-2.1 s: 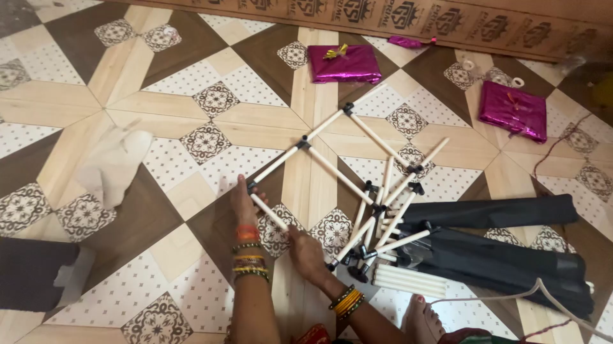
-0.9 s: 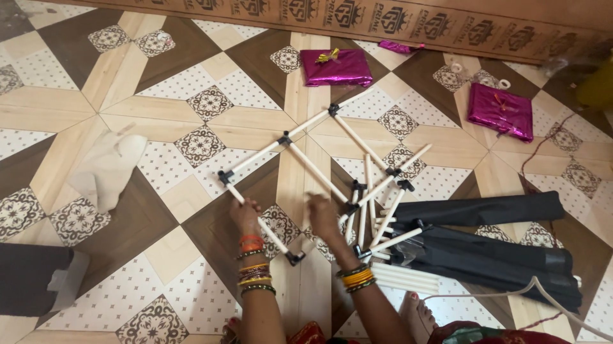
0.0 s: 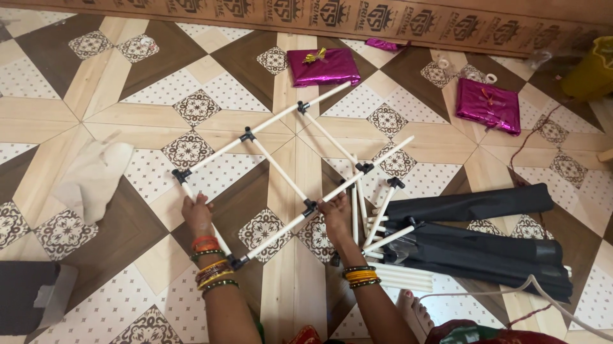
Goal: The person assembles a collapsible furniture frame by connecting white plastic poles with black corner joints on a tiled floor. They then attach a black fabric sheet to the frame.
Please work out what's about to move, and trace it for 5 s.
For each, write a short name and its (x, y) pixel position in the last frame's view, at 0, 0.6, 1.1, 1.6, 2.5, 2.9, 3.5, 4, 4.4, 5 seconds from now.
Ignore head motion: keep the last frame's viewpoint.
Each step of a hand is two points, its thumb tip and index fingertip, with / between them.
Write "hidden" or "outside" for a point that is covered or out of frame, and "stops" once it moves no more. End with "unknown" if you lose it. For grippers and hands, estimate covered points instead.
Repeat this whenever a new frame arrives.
ladder-shaped white pole frame: (281, 172) (247, 175) (215, 188) (211, 189) (234, 183) (238, 178) (216, 206) (224, 204) (227, 176) (232, 147)
white pole with black end joints: (379, 218) (379, 218) (379, 218) (379, 218) (379, 218) (379, 218) (379, 218) (366, 202) (368, 209) (357, 208)
left hand: (201, 195)/(203, 197) (262, 192)/(255, 197) (215, 233)/(214, 229) (256, 164)/(257, 151) (291, 145)/(294, 143) (293, 147)/(296, 145) (275, 149)/(268, 138) (336, 243)/(335, 238) (332, 187)/(343, 177) (323, 142)/(332, 124)
right hand: (320, 201)/(331, 191) (286, 212)/(294, 210) (266, 250)/(256, 244) (304, 160)/(302, 147) (315, 148)/(311, 139) (314, 144)/(310, 139) (355, 164)/(355, 154) (374, 199)/(386, 184) (378, 200)/(388, 185) (367, 201)/(376, 182)

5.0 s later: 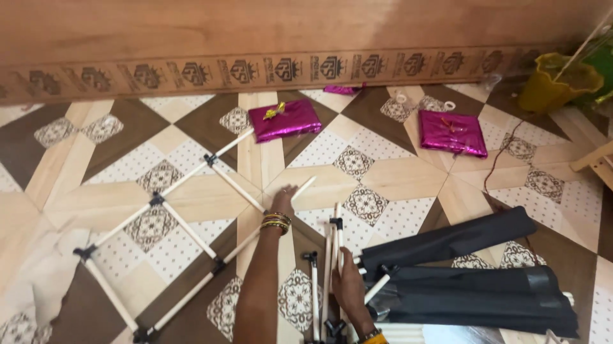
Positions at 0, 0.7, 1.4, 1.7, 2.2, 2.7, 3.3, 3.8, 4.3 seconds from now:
white pole with black end joints: (340, 268) (319, 258) (296, 252) (273, 275) (268, 290) (257, 293) (251, 299) (242, 300) (233, 303)
plain white pole: (327, 277) (327, 277) (327, 277) (327, 277) (318, 287) (311, 271) (315, 281) stops
left hand: (288, 208)/(295, 189) (238, 266)/(233, 248) (286, 271)/(287, 263) (286, 264)/(282, 259) (285, 268)/(287, 271) (273, 252)/(276, 251) (261, 241)/(270, 250) (266, 248)/(276, 254) (260, 248)/(271, 257)
right hand: (336, 273)/(343, 250) (315, 268)/(323, 249) (295, 267)/(293, 258) (283, 286)/(278, 273) (315, 275)/(320, 274) (304, 264)/(300, 254) (288, 267)/(288, 254) (290, 268)/(289, 264) (287, 268)/(287, 266)

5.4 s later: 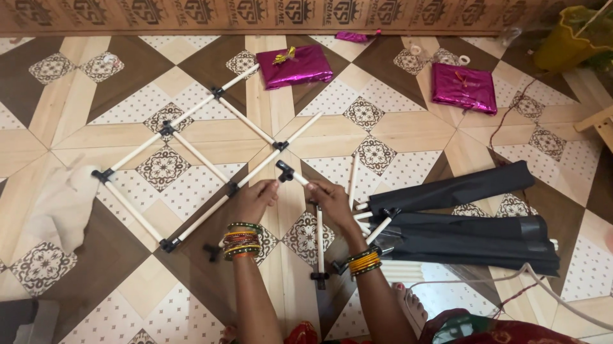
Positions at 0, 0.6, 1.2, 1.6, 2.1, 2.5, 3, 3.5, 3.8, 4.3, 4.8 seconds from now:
white pole with black end joints: (251, 210) (257, 199) (246, 206) (250, 240) (248, 227) (243, 236) (243, 252) (231, 226) (243, 237) (254, 240) (258, 250)
plain white pole: (330, 204) (330, 200) (323, 190) (321, 205) (328, 204) (331, 212) (327, 213) (305, 216) (334, 205) (335, 220) (341, 209)
left hand: (275, 184)/(278, 186) (251, 211)/(241, 209) (245, 213)/(237, 215) (281, 205)/(274, 213) (281, 191)/(273, 196) (301, 179)/(285, 186) (283, 181)/(273, 197) (283, 176)/(270, 186) (285, 191)/(276, 184) (288, 200)/(284, 191) (290, 206)/(286, 202)
right hand: (312, 186)/(305, 186) (326, 181)/(315, 187) (341, 199)/(335, 200) (337, 211)/(336, 213) (338, 215)/(335, 219) (317, 209)/(311, 213) (307, 209)/(305, 199) (302, 212)/(294, 216) (332, 206)/(329, 198) (341, 212)/(340, 208) (338, 203)/(347, 202)

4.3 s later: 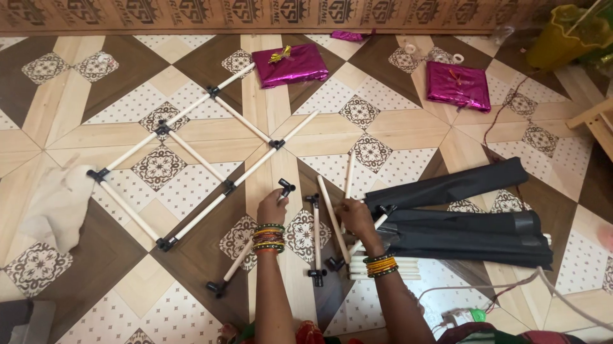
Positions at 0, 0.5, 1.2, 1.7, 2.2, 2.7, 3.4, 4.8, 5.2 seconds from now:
white pole with black end joints: (252, 239) (256, 249) (270, 246) (274, 248) (274, 249) (257, 243) (254, 243) (273, 206) (274, 194)
plain white pole: (333, 218) (340, 206) (321, 206) stops
plain white pole: hidden hidden hidden (374, 259) (341, 217) (337, 219) (303, 191) (329, 177) (331, 174)
plain white pole: hidden hidden hidden hidden hidden hidden (378, 257) (323, 244) (291, 250)
left hand: (287, 198)/(282, 190) (288, 205)/(284, 200) (295, 197)/(294, 191) (298, 200)/(302, 198) (305, 202)/(308, 207) (297, 194)/(300, 209) (270, 191)/(272, 195) (260, 235)/(256, 226) (241, 216)/(247, 214)
right hand: (339, 211)/(339, 206) (336, 202)/(345, 200) (352, 255)/(354, 252) (346, 259)/(341, 246) (316, 202)/(315, 194) (311, 198)/(309, 191) (358, 248)/(360, 246) (302, 248)/(294, 233) (274, 247)/(266, 231)

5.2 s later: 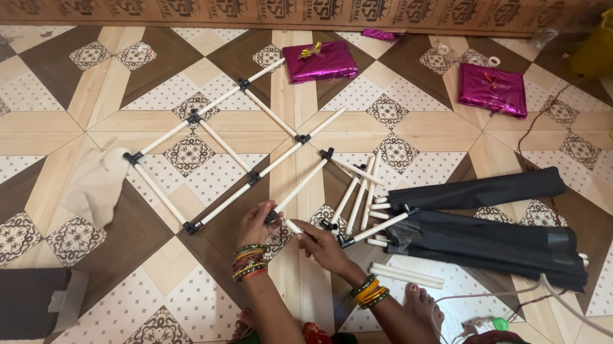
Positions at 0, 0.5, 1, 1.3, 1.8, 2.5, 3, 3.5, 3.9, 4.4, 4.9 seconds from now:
white pole with black end joints: (300, 186) (304, 181) (303, 179) (304, 178) (311, 174) (313, 149) (311, 147) (315, 153) (324, 156) (327, 156) (325, 146)
plain white pole: (357, 171) (359, 170) (362, 169) (362, 170) (366, 169) (370, 134) (359, 133) (366, 138) (367, 145) (368, 143) (364, 135)
plain white pole: (314, 241) (308, 237) (306, 233) (299, 233) (297, 232) (288, 219) (285, 215) (283, 213) (282, 214) (285, 215) (288, 213)
left hand: (267, 205)/(272, 204) (263, 204)/(273, 204) (259, 199)/(270, 199) (262, 199)/(275, 200) (267, 197)/(280, 197) (258, 187)/(271, 178) (266, 188)/(268, 177) (269, 193)/(269, 180) (273, 195)/(275, 179) (261, 199)/(269, 185) (270, 195)/(276, 186)
right hand: (298, 237)/(291, 221) (293, 230)/(288, 209) (292, 227)/(290, 208) (288, 229)/(283, 208) (289, 228)/(283, 209) (280, 211)/(275, 196) (275, 212)/(275, 199) (286, 210)/(287, 191) (312, 202)/(313, 188) (291, 183)/(287, 178) (292, 170)/(289, 176)

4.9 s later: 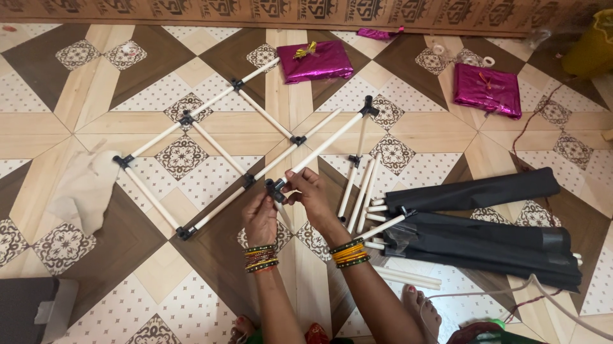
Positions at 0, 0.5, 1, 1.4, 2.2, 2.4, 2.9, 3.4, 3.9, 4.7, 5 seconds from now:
white pole with black end joints: (323, 148) (321, 137) (320, 157) (317, 167) (308, 155) (287, 147) (272, 161) (266, 162) stops
plain white pole: (362, 137) (358, 131) (362, 145) (359, 157) (358, 154) (343, 139) (332, 145) stops
plain white pole: (285, 217) (292, 212) (267, 216) (261, 221) (263, 212) (268, 211) (268, 221) (259, 220) stops
white pole with black end joints: (347, 190) (347, 190) (347, 190) (347, 190) (347, 190) (347, 190) (346, 198) (330, 208) stops
white pole with black end joints: (377, 229) (377, 229) (377, 229) (377, 229) (377, 229) (377, 229) (377, 229) (377, 229) (370, 235) (368, 233) (355, 215)
left hand: (267, 198)/(273, 189) (275, 189)/(276, 181) (272, 193)/(271, 182) (268, 198)/(268, 187) (267, 197)/(271, 198) (271, 197)/(276, 205) (267, 204)/(275, 212) (260, 208)/(261, 214) (261, 208)/(259, 214) (264, 210)/(268, 216) (268, 209)/(271, 218)
right hand: (290, 173)/(287, 179) (292, 164)/(292, 174) (285, 184)/(284, 190) (387, 140)/(390, 133) (356, 187)/(355, 185) (341, 209)/(349, 204) (331, 214)/(333, 210) (324, 227)/(325, 215) (384, 213)/(383, 212) (378, 229)/(372, 222) (360, 216)/(357, 205)

